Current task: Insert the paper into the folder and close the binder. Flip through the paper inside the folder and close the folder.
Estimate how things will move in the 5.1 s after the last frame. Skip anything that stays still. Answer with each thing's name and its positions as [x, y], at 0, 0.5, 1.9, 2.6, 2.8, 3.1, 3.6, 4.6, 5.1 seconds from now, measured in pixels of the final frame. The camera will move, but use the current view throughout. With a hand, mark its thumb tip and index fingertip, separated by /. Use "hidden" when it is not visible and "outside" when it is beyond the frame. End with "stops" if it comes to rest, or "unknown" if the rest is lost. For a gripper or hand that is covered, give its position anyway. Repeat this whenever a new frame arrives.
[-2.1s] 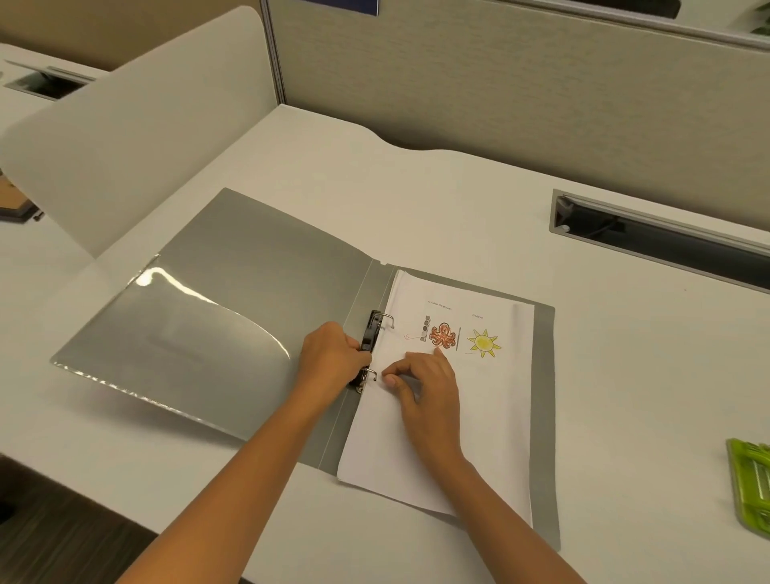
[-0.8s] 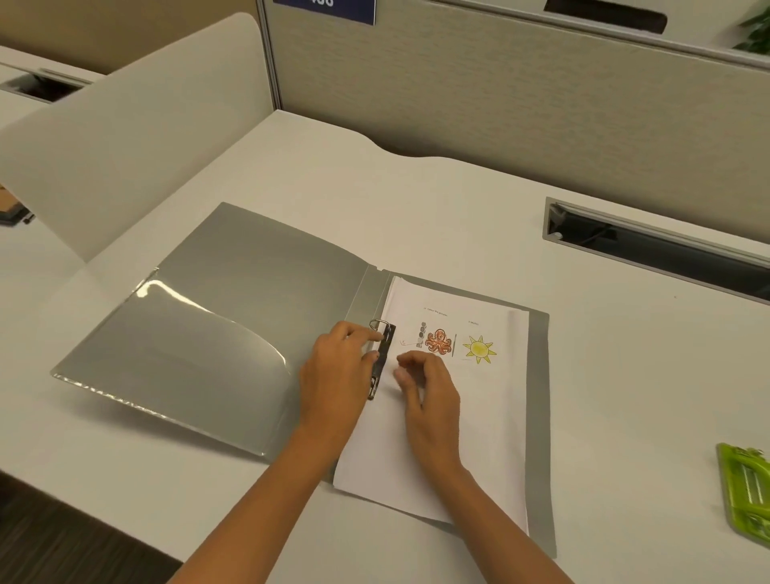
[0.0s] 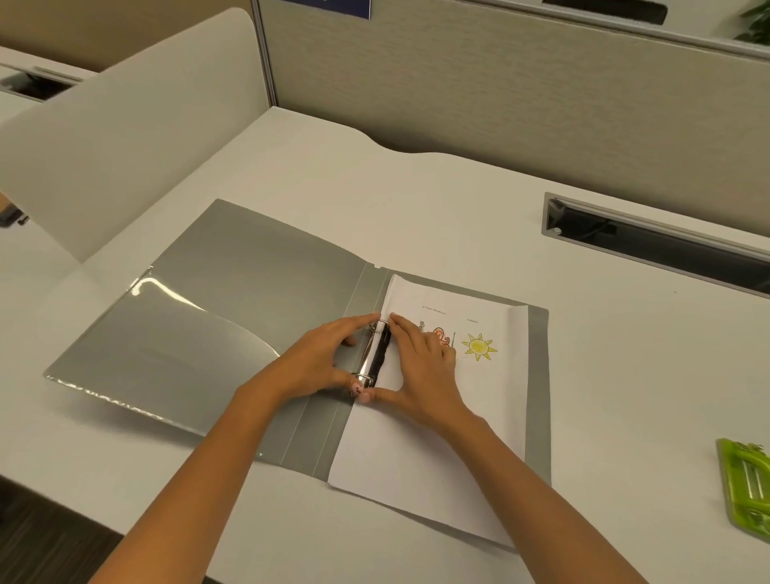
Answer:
stack of printed paper sheets: [439, 400] [434, 401] [438, 399] [498, 401] [518, 393] [514, 395] [452, 383] [447, 380] [456, 377]
left hand: [364, 381]/[381, 311] [368, 380]/[379, 310] [366, 391]/[379, 313] [426, 388]/[434, 320] [455, 391]/[448, 307] [460, 265]/[467, 282] [364, 308]/[370, 310] [345, 314]/[346, 292] [374, 292]/[389, 289]
right hand: [354, 391]/[390, 315] [353, 389]/[392, 316] [384, 375]/[407, 317] [574, 407]/[576, 411] [593, 375]/[592, 380] [497, 311]/[501, 309] [487, 375]/[488, 355] [588, 424]/[590, 431] [447, 331]/[452, 314]

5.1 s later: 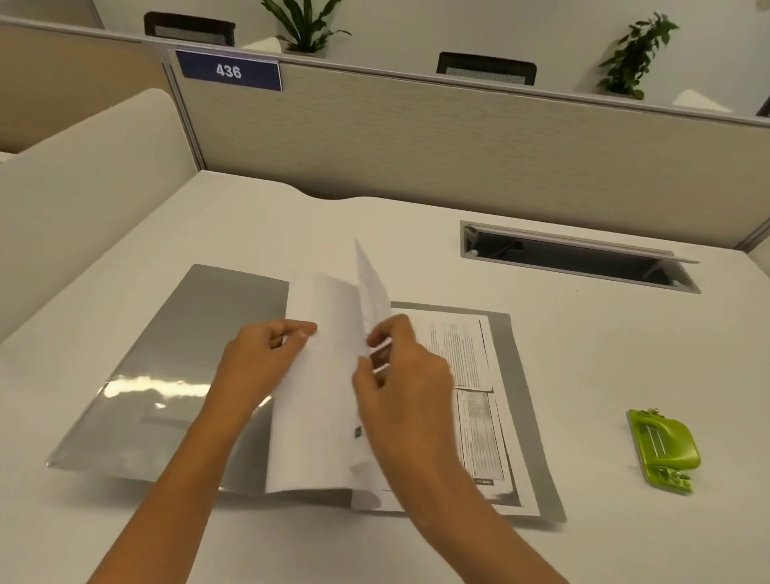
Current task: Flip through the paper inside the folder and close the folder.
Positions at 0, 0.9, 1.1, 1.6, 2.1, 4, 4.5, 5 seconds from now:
grey ring binder: [334, 397] [334, 397] [334, 397] [334, 397] [334, 397] [326, 407] [372, 397] [465, 389]
stack of printed paper sheets: [379, 391] [383, 400] [382, 399] [337, 379] [320, 387] [438, 415] [449, 429] [480, 535]
left hand: [303, 328]/[317, 324] [281, 334]/[282, 347] [285, 334]/[286, 347] [306, 305]/[306, 335] [296, 331]/[289, 340] [188, 457]/[133, 456] [287, 441]/[265, 402] [422, 442]/[447, 422]
right hand: [363, 351]/[365, 335] [485, 431]/[518, 419] [488, 418]/[513, 406] [324, 371]/[329, 353] [342, 363]/[332, 347] [521, 394]/[481, 403] [507, 433]/[517, 413] [540, 431]/[544, 412]

